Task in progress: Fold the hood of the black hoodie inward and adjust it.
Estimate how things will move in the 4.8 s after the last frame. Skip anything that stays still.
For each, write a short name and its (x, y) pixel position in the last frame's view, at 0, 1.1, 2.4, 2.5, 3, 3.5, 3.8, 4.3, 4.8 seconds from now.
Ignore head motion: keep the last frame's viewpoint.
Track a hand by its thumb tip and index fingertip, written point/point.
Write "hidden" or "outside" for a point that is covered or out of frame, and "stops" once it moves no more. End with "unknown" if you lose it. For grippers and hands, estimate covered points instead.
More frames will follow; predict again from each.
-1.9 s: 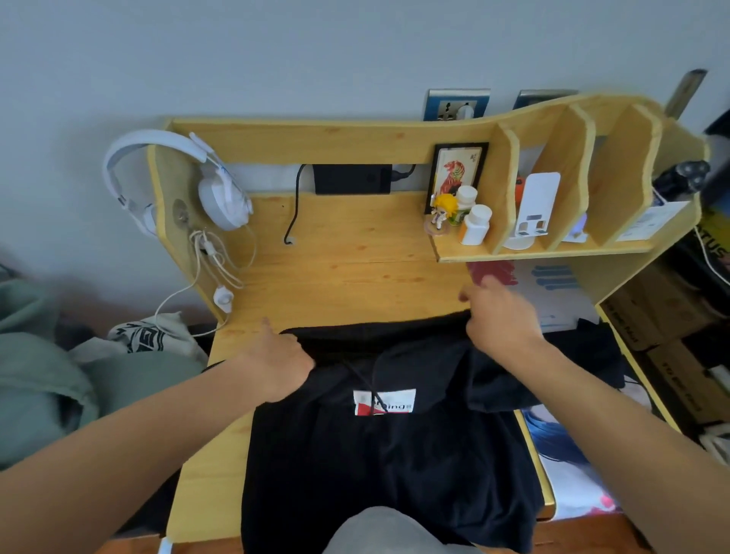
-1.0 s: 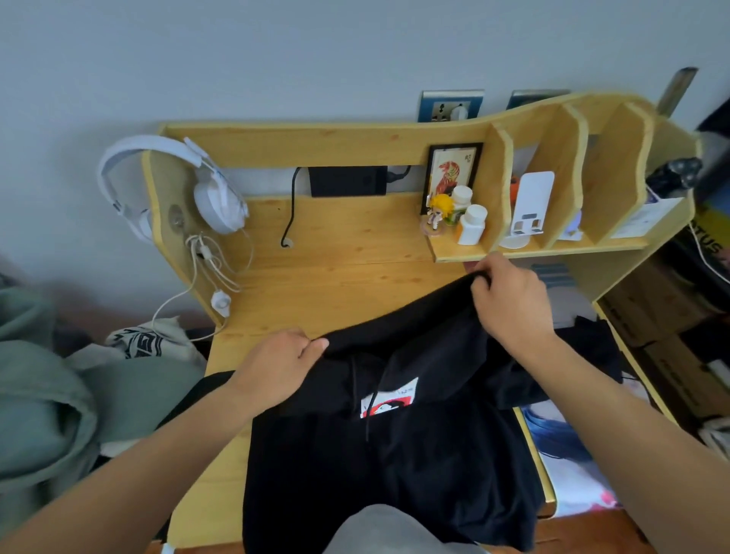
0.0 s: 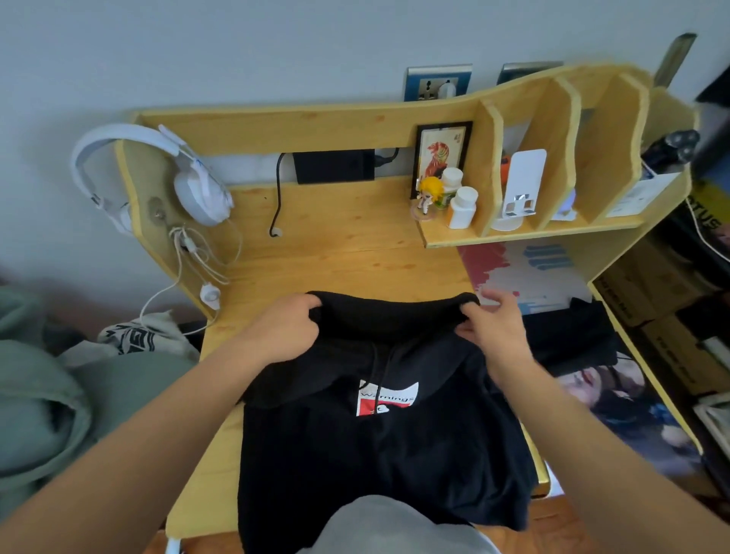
black hoodie: (386, 425) (382, 429) (381, 420) (385, 408) (381, 383) (368, 375) (366, 367) (368, 348) (367, 343)
left hand: (301, 320)/(324, 295) (315, 357)/(337, 296) (269, 321)/(297, 298) (276, 312)/(290, 311) (294, 239)/(290, 235) (288, 354)/(275, 334) (300, 325)/(289, 334) (279, 254)/(279, 257) (300, 255)/(297, 262)
right hand: (467, 305)/(478, 295) (381, 315)/(373, 301) (473, 308)/(454, 298) (497, 286)/(476, 274) (422, 253)/(431, 233) (449, 332)/(453, 312) (465, 304)/(466, 288) (424, 251)/(429, 256) (408, 274)/(407, 237)

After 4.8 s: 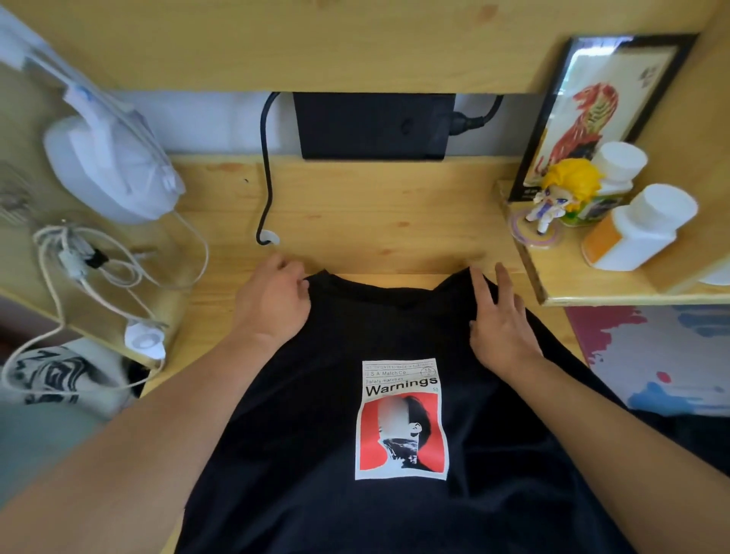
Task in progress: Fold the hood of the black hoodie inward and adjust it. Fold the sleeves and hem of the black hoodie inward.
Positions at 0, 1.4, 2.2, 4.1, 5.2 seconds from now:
black hoodie: (399, 445) (395, 462) (396, 513) (381, 482) (496, 472)
left hand: (301, 280)/(296, 291) (332, 351)/(325, 315) outside (499, 489)/(507, 424) (575, 326)/(563, 316)
right hand: (476, 322)/(480, 263) (464, 362)/(482, 324) outside outside outside

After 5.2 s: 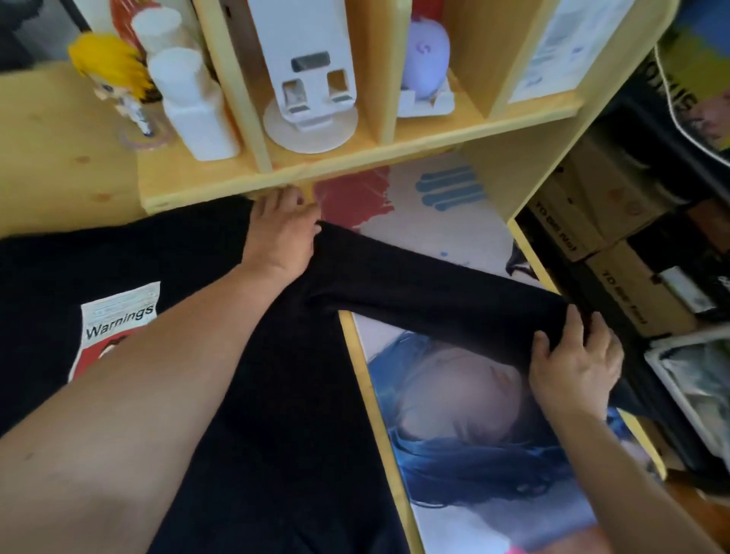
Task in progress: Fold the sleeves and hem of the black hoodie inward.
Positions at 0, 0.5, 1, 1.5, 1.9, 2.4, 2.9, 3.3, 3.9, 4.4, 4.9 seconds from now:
black hoodie: (234, 383) (206, 383) (115, 455) (119, 478) (136, 469) (143, 441) (149, 432) (145, 441) (105, 465) (153, 432) (189, 414)
left hand: (313, 229)/(308, 222) (346, 318)/(341, 277) (316, 323)/(318, 295) outside/(3, 463) outside (35, 407)/(26, 435) (173, 447)/(164, 397) (119, 438)/(81, 404) outside outside outside
right hand: (543, 334)/(572, 314) (570, 322)/(548, 326) (626, 195)/(594, 202) (228, 399)/(210, 381) (289, 259)/(298, 230) (286, 217)/(297, 230) (281, 282)/(285, 247) (222, 323)/(230, 279) (110, 400)/(132, 337) outside outside

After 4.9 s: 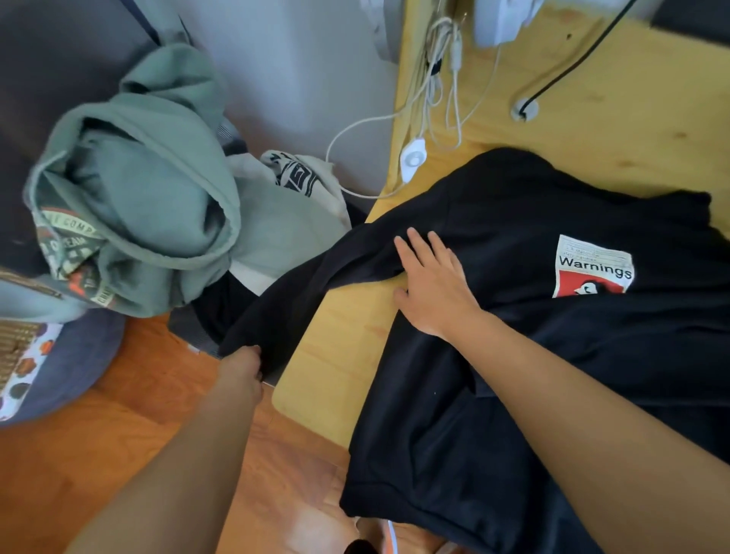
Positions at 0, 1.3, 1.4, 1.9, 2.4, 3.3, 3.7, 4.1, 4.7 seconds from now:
black hoodie: (553, 360) (548, 369) (542, 366) (534, 357) (536, 345) (663, 411) (603, 396) (596, 389) (587, 382)
left hand: (259, 346)/(258, 351) (85, 350)/(89, 342) (95, 389)/(91, 371) (219, 422)/(243, 446) (244, 407)/(251, 401) outside (448, 342)/(408, 292) (458, 296)/(441, 297) (459, 322)/(484, 259)
right hand: (402, 285)/(403, 237) (403, 279)/(417, 244) (393, 285)/(409, 245) (388, 292)/(390, 249) (388, 293)/(391, 250) outside (727, 390)/(717, 375) outside outside

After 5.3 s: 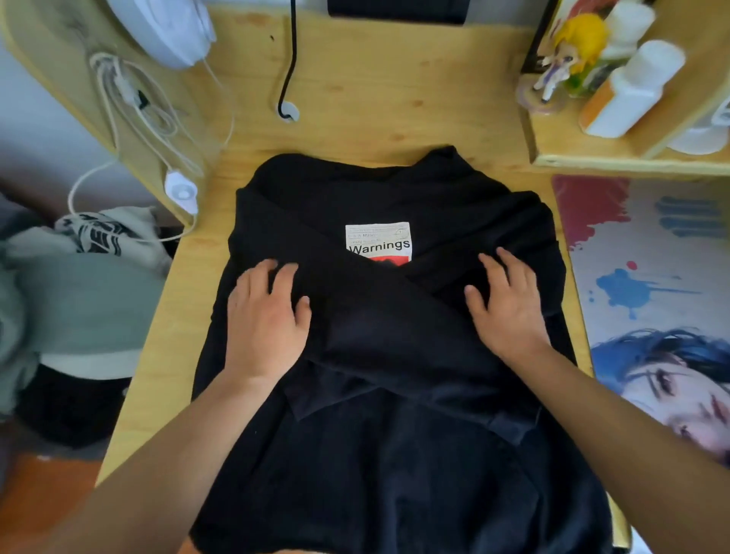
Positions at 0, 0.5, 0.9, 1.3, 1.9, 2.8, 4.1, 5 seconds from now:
black hoodie: (394, 354) (398, 356) (397, 361) (397, 360) (394, 346) (401, 326) (402, 346) (396, 381)
left hand: (302, 300)/(288, 272) (291, 368)/(288, 386) (315, 393)/(311, 392) (291, 403)/(277, 378) (334, 303)/(311, 270) (351, 209)/(348, 192) (369, 321)/(360, 279) (223, 522)/(213, 503)
right hand: (468, 288)/(484, 257) (482, 322)/(485, 326) (501, 356)/(502, 352) (508, 356)/(525, 333) (474, 256)/(497, 230) (443, 217)/(455, 193) (450, 302)/(466, 265) outside/(550, 536)

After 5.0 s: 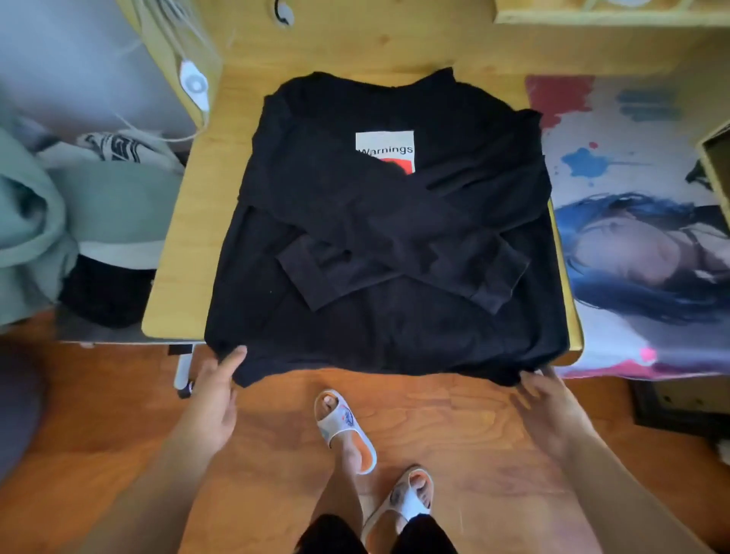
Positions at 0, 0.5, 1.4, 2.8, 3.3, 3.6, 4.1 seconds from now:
black hoodie: (388, 234) (395, 267) (396, 220) (338, 203) (332, 214) (349, 222) (382, 200)
left hand: (250, 349)/(239, 342) (223, 387)/(219, 381) (400, 222)/(404, 204) (337, 208)/(350, 195) (345, 189)/(338, 197) (350, 188)/(356, 180) (350, 247)/(352, 193)
right hand: (516, 381)/(519, 354) (544, 394)/(539, 390) (513, 178)/(529, 186) (372, 119)/(351, 124) (359, 133)/(344, 113) (391, 147)/(405, 121) (495, 238)/(540, 220)

